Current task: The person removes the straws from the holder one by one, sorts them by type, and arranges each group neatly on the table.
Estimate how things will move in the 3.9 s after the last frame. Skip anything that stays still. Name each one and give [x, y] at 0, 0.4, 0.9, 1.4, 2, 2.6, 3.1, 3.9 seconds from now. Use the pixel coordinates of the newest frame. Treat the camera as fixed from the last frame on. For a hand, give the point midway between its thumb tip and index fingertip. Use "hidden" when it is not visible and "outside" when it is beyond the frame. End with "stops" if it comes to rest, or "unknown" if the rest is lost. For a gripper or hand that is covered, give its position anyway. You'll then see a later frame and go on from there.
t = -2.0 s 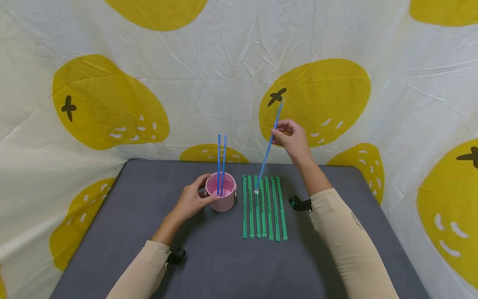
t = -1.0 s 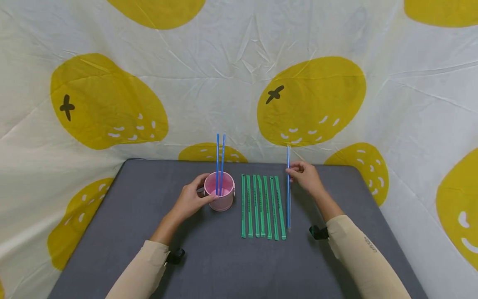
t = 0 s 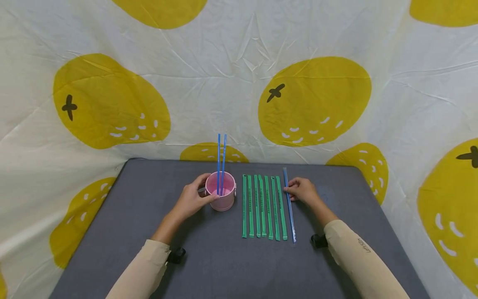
right hand: [291, 189] [290, 191] [292, 191] [289, 179] [255, 160] [230, 158] [228, 158] [236, 147]

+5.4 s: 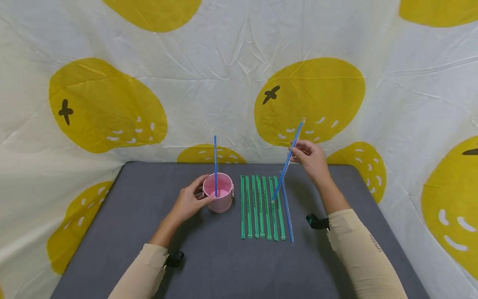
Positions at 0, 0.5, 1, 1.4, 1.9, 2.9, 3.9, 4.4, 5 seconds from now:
blue wrapped straw: [288, 160] [295, 178] [297, 195] [296, 201] [293, 207] [291, 207] [286, 192] stops
right hand: [295, 146] [302, 161] [301, 177] [300, 183] [296, 189] [297, 191] [267, 171] [239, 168] [221, 157]

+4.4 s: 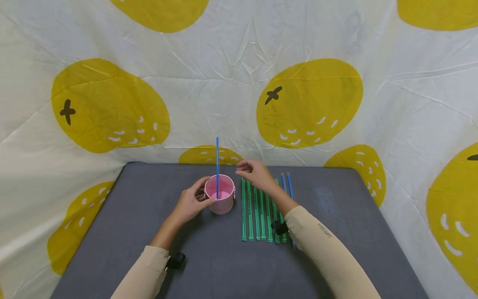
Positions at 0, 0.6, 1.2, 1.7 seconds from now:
right hand: [241, 170] [223, 159] [222, 158] [226, 153]

